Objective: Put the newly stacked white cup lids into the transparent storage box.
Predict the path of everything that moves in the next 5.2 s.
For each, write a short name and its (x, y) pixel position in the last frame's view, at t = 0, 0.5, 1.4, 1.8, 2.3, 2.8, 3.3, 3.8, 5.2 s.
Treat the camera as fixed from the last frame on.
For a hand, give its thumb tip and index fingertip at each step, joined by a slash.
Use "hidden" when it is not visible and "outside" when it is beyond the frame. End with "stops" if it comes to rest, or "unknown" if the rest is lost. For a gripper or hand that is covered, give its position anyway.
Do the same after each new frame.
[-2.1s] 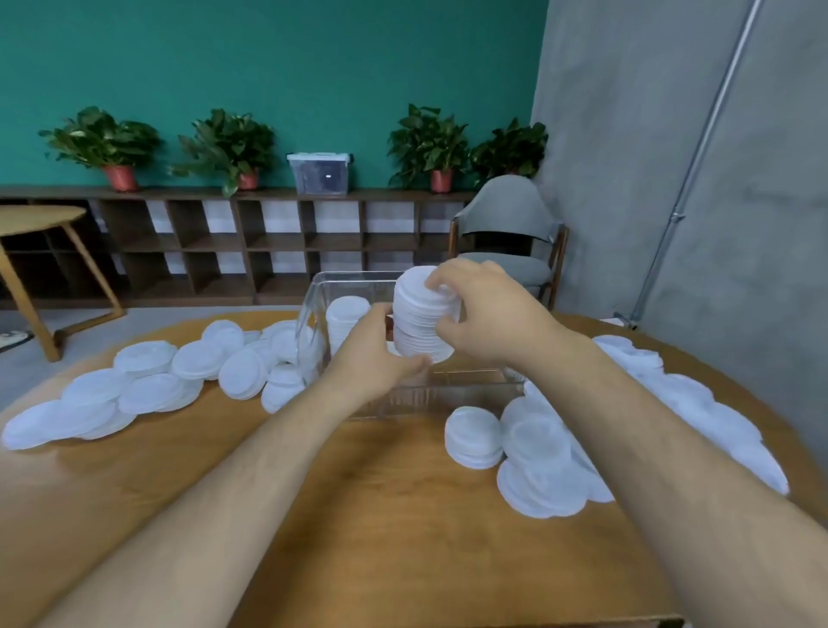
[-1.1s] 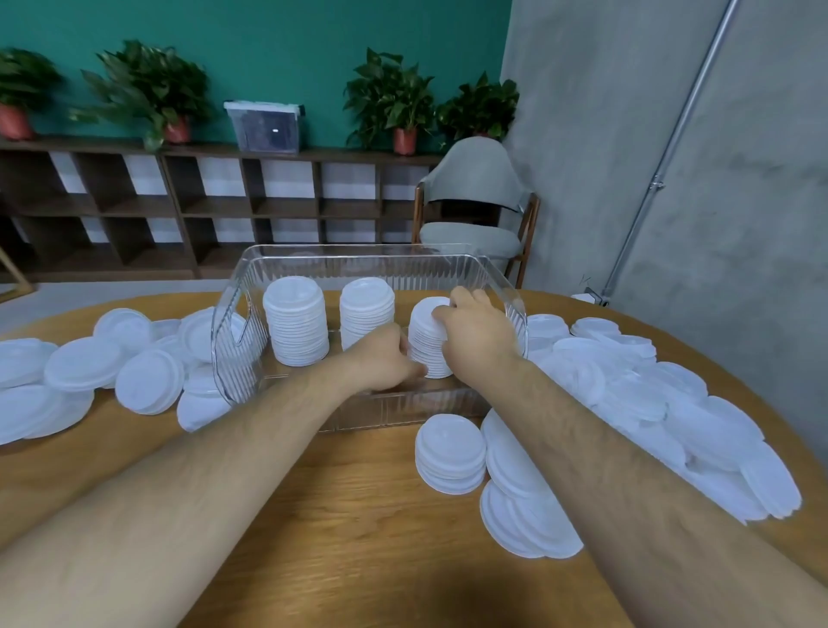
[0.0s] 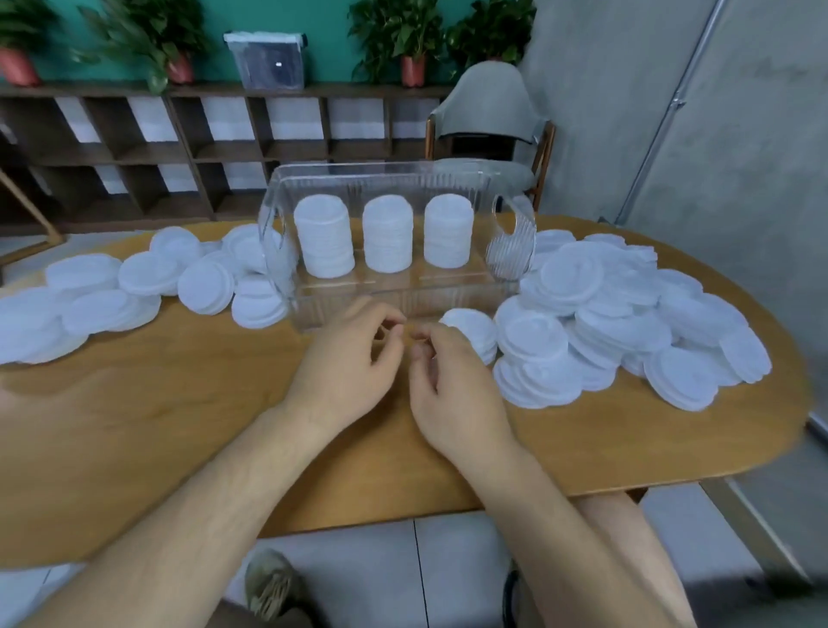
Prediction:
small bunch of white cup lids: hidden hidden hidden hidden hidden (95, 363) (191, 367) (188, 369) (219, 406)
small bunch of white cup lids: (101, 309) (101, 309) (101, 309) (101, 309) (101, 309) (159, 319) (246, 332) (262, 346) (266, 352)
small bunch of white cup lids: hidden hidden hidden hidden hidden (76, 328) (178, 337) (194, 341) (164, 342)
small bunch of white cup lids: outside outside outside outside outside outside (20, 391) (17, 407) (17, 407)
left hand: (396, 328)/(403, 326) (261, 369)/(274, 358) (175, 328)/(181, 308) (60, 337)/(34, 317) (55, 315)/outside (114, 352)/(74, 313) (196, 337)/(179, 321) (217, 359)/(182, 331) (243, 414)/(227, 365)
right hand: (418, 349)/(408, 334) (281, 369)/(268, 358) (195, 326)/(181, 310) (109, 353)/(100, 328) (96, 342)/(101, 297) (135, 350)/(134, 308) (231, 358)/(219, 317) (263, 367)/(264, 341) (253, 374)/(273, 356)

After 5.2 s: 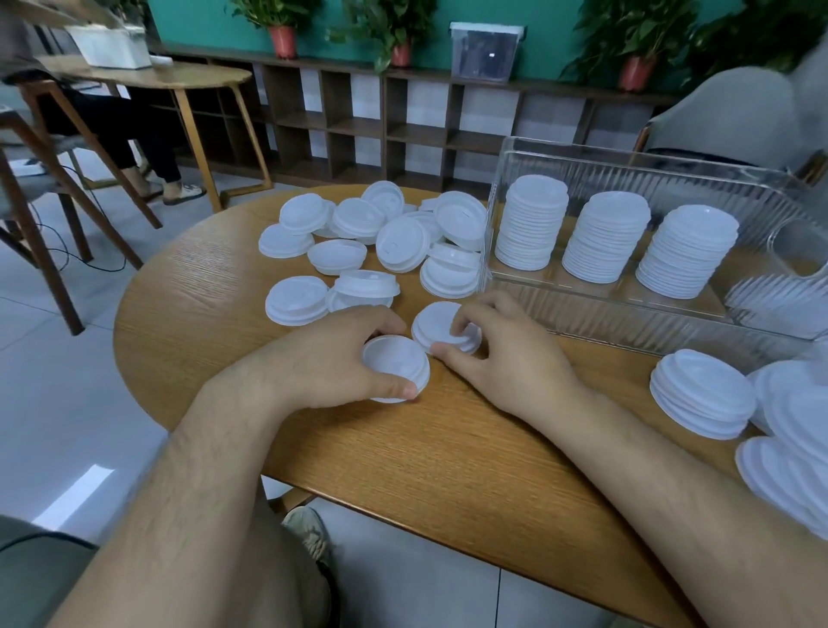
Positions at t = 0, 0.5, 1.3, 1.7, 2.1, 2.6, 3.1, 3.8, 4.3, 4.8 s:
small bunch of white cup lids: (395, 368) (404, 367) (416, 378) (409, 352) (409, 352) (422, 352) (420, 359) stops
small bunch of white cup lids: (445, 328) (446, 322) (416, 355) (409, 334) (409, 334) (421, 335) (431, 346) hidden hidden hidden
small bunch of white cup lids: (366, 285) (366, 285) (366, 285) (369, 285) (374, 288) (396, 287) (430, 309) (427, 333) stops
left hand: (420, 386)/(412, 329) (400, 391)/(408, 333) (405, 382)/(412, 331) (390, 300)/(371, 264) (384, 284)/(364, 268) (402, 302)/(384, 278) (426, 334)/(414, 302) (425, 346)/(420, 304) (389, 305)/(356, 264) (379, 310)/(372, 307)
right hand: (434, 347)/(455, 334) (437, 339)/(451, 291) (418, 381)/(416, 331) (414, 353)/(416, 309) (416, 345)/(420, 304) (431, 352)/(424, 326) (439, 328)/(450, 279) (433, 350)/(437, 308) (428, 354)/(434, 301) (427, 356)/(434, 300)

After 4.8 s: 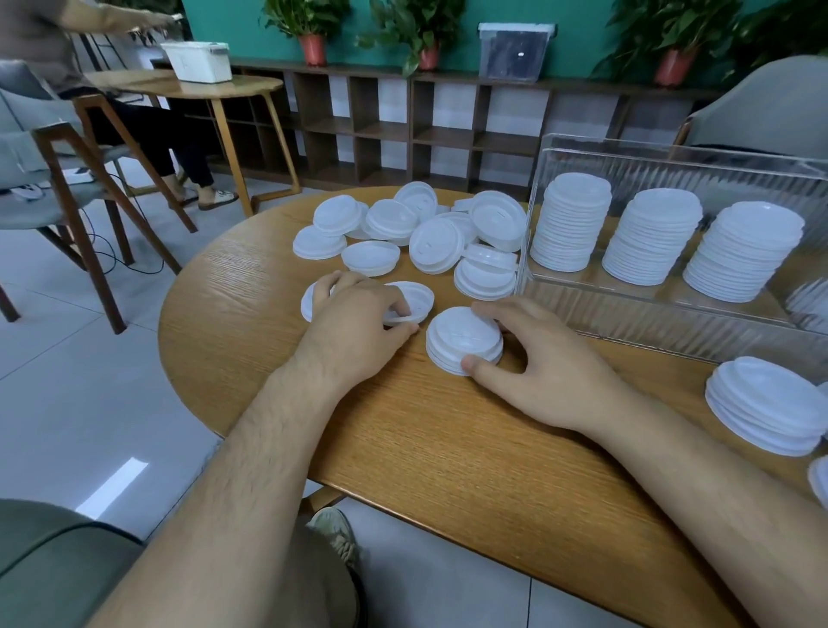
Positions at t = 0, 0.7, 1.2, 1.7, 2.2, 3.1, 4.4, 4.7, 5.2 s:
white cup lid: (408, 302) (478, 298) (474, 324) (470, 329) (464, 327) hidden hidden hidden hidden
small bunch of white cup lids: (309, 303) (309, 303) (309, 303) (309, 303) (333, 298) (446, 312) (391, 343) stops
white cup lid: (370, 258) (370, 258) (370, 258) (370, 258) (370, 258) (370, 258) (370, 258) (370, 256) (385, 268)
left hand: (415, 312)/(408, 308) (437, 274)/(449, 263) (455, 342)/(459, 297) (454, 345)/(456, 304) (364, 300)/(324, 274) (454, 337)/(444, 288) (363, 271)/(362, 257) (364, 276)/(360, 251) (363, 268)/(355, 241)
right hand: (466, 359)/(471, 301) (466, 339)/(490, 277) (467, 345)/(479, 308) (466, 347)/(470, 311) (465, 355)/(478, 292) (470, 337)/(473, 281) (402, 273)/(393, 254) (397, 268)/(392, 240) (413, 282)/(414, 262)

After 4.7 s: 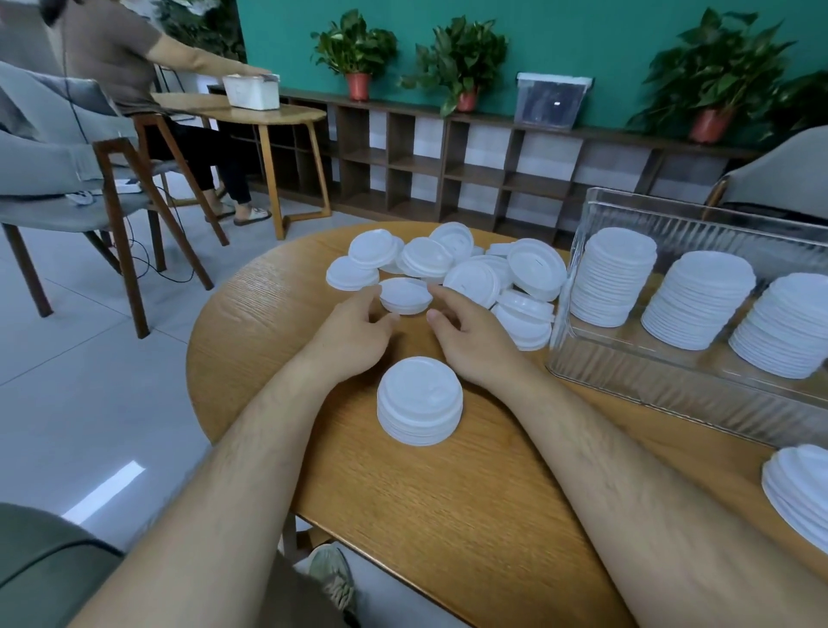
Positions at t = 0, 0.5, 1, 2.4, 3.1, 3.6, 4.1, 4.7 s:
white cup lid: (405, 295) (421, 311) (433, 315) (433, 361) (436, 357) (436, 357) (436, 357) hidden
small bunch of white cup lids: (471, 284) (471, 284) (471, 284) (471, 284) (468, 287) (459, 276) (444, 307) (438, 357)
left hand: (396, 314)/(394, 288) (399, 309)/(393, 280) (434, 348)/(422, 276) (444, 394)/(441, 338) (446, 270)/(457, 287) (433, 285)/(438, 266) (438, 322)/(428, 272) (436, 378)/(446, 320)
right hand: (431, 310)/(428, 280) (448, 327)/(451, 307) (482, 305)/(473, 286) (441, 389)/(441, 324) (473, 302)/(488, 276) (485, 313)/(487, 278) (454, 330)/(478, 299) (447, 380)/(453, 333)

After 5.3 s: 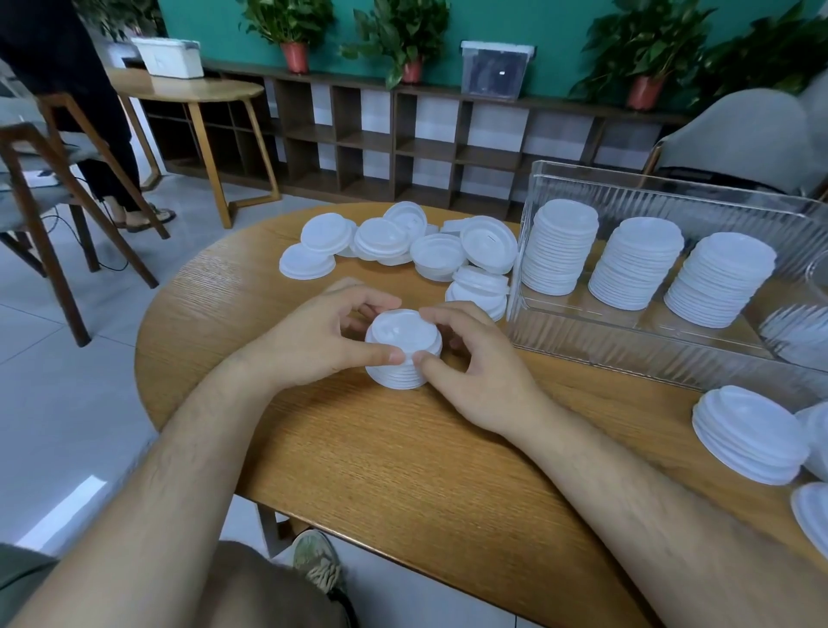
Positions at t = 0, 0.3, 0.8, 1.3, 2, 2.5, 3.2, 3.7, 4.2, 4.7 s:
small bunch of white cup lids: (475, 298) (475, 298) (479, 290) (434, 284) (392, 275) (408, 281) (404, 318) (399, 334) stops
white cup lid: hidden hidden hidden (428, 302) (395, 298) (394, 293) (391, 286) (391, 286) (389, 293) (395, 296)
left hand: (403, 359)/(405, 307) (412, 324)/(413, 289) (459, 268)/(458, 283) (402, 261)/(420, 291) (374, 286)/(391, 278) (407, 300)/(403, 260) (396, 334)/(398, 305) (386, 309)/(383, 297) (391, 311)/(391, 298) (399, 311)/(392, 313)
right hand: (416, 354)/(418, 315) (430, 319)/(458, 281) (446, 295)/(488, 278) (438, 282)/(449, 272) (434, 272)/(411, 262) (432, 298)/(433, 263) (419, 333)/(424, 300) (429, 315)/(424, 297) (413, 298)/(409, 281) (404, 310)/(402, 292)

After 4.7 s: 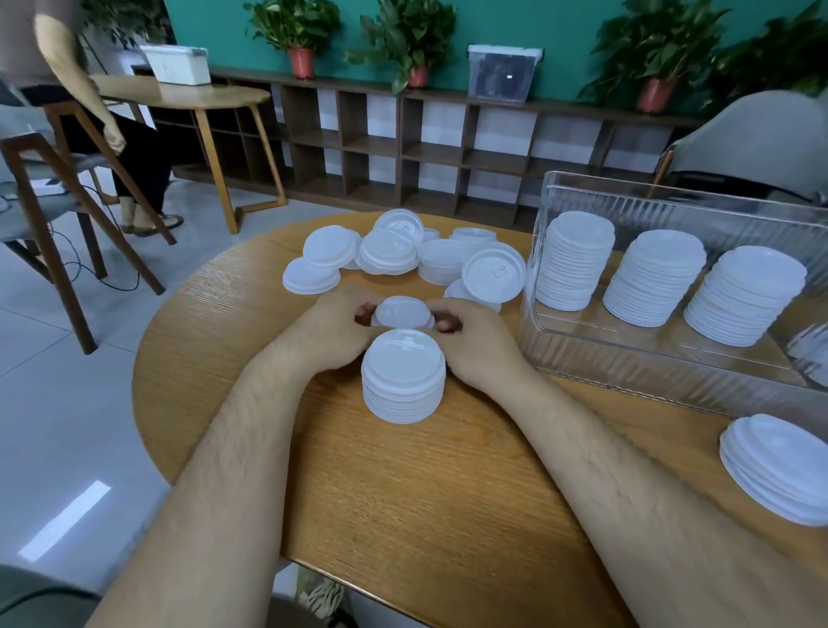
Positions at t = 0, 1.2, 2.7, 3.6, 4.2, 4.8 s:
white cup lid: (402, 315) (406, 351) (416, 345) (416, 345) hidden hidden
white cup lid: (493, 273) (493, 273) (491, 263) (424, 277) (420, 331) (416, 343)
left hand: (406, 330)/(399, 333) (398, 377)/(401, 335) (413, 276)/(421, 271) (435, 306)/(420, 245) (430, 353)/(420, 296) (427, 335)/(424, 304)
right hand: (412, 329)/(409, 310) (421, 374)/(423, 331) (454, 272)/(442, 311) (470, 275)/(451, 253) (440, 349)/(444, 306) (449, 327)/(448, 303)

